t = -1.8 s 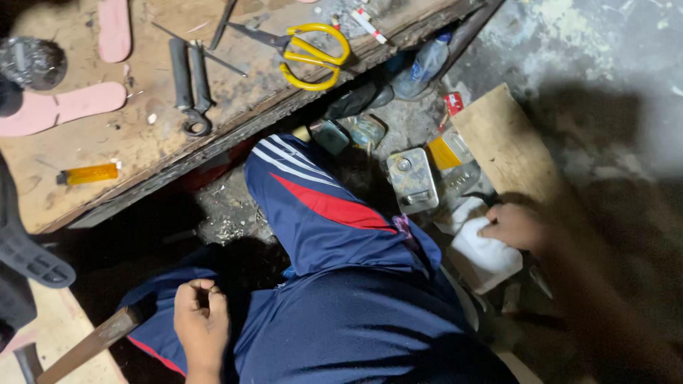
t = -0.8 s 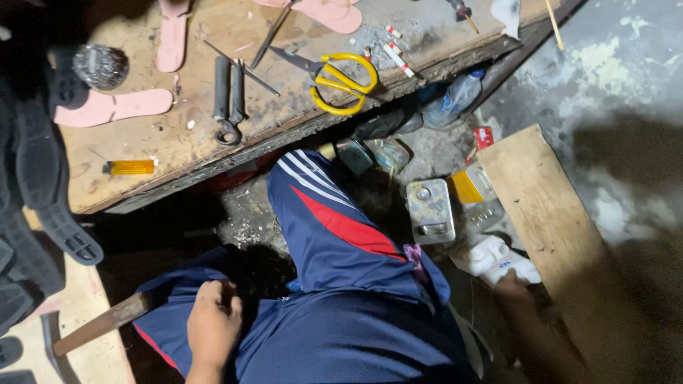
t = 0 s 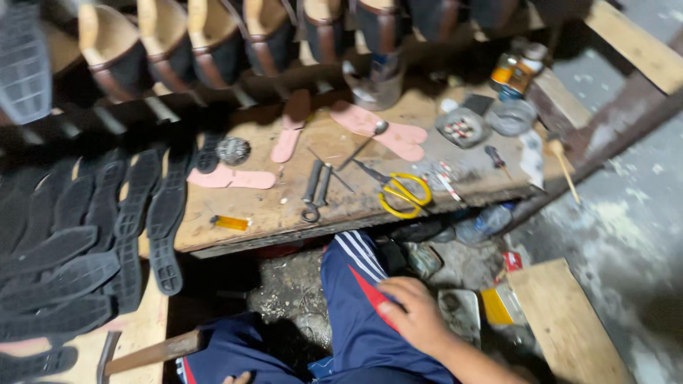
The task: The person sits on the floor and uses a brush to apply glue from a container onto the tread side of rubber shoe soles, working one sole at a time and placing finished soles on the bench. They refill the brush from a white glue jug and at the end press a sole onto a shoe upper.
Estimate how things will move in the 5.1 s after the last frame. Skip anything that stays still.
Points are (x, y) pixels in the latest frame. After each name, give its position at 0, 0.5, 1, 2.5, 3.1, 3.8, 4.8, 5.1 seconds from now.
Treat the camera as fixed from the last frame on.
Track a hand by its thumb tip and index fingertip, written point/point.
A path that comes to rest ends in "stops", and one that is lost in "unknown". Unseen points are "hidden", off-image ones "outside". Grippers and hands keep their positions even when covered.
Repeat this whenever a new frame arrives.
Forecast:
black rubber shoe sole: (208, 145) (208, 145) (208, 145) (193, 131) (193, 127) (129, 334) (132, 346) (132, 346)
left hand: (258, 376)/(258, 359) (229, 369)/(220, 342) (180, 349)/(183, 357) (135, 353)/(129, 365) (139, 352)/(136, 358) (128, 365)/(127, 358) (149, 348)/(141, 348) (142, 348)/(131, 349)
right hand: (382, 306)/(381, 287) (256, 299)/(259, 291) (227, 300)/(232, 291) (102, 198)/(117, 184) (77, 152)/(76, 148) outside (45, 196)/(62, 171) (40, 194)/(49, 172)

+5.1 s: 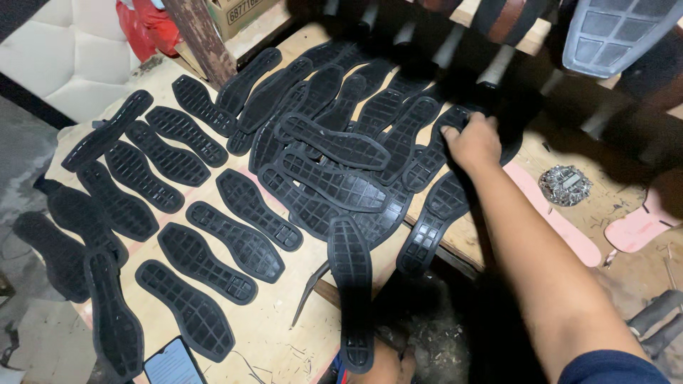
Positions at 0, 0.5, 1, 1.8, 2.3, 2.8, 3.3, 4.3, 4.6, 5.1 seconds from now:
black rubber shoe sole: hidden hidden hidden (428, 264) (372, 294) (378, 292) (378, 292) (378, 292) (378, 292) (368, 297)
black shoe upper on a last with pink insole: outside outside outside outside outside outside outside outside (421, 370) outside
left hand: (410, 352)/(388, 330) (404, 348)/(382, 319) (406, 346)/(387, 318) outside/(406, 376) outside/(421, 383) outside outside outside outside outside
right hand: (446, 126)/(471, 110) (461, 90)/(469, 96) (474, 74)/(475, 89) (463, 302)/(450, 284) (405, 342)/(401, 323) outside outside outside outside outside/(399, 375)

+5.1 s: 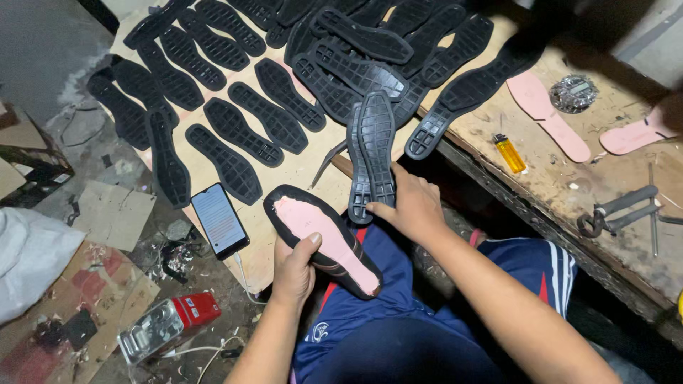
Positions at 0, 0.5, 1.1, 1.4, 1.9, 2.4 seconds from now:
black rubber shoe sole: (378, 151) (396, 204) (352, 263) (360, 283) (404, 241) (518, 299)
black shoe upper on a last with pink insole: (322, 241) (317, 228) (315, 221) (326, 236) (341, 238) (388, 228)
left hand: (315, 235)/(310, 206) (301, 210)/(299, 187) (299, 212)/(309, 197) (310, 228)/(317, 200) (336, 241)/(335, 198) (358, 221)/(364, 189)
right hand: (372, 212)/(394, 166) (399, 233)/(392, 200) (351, 298)/(359, 249) (362, 281)/(367, 259) (418, 258)/(420, 243) (535, 270)/(527, 263)

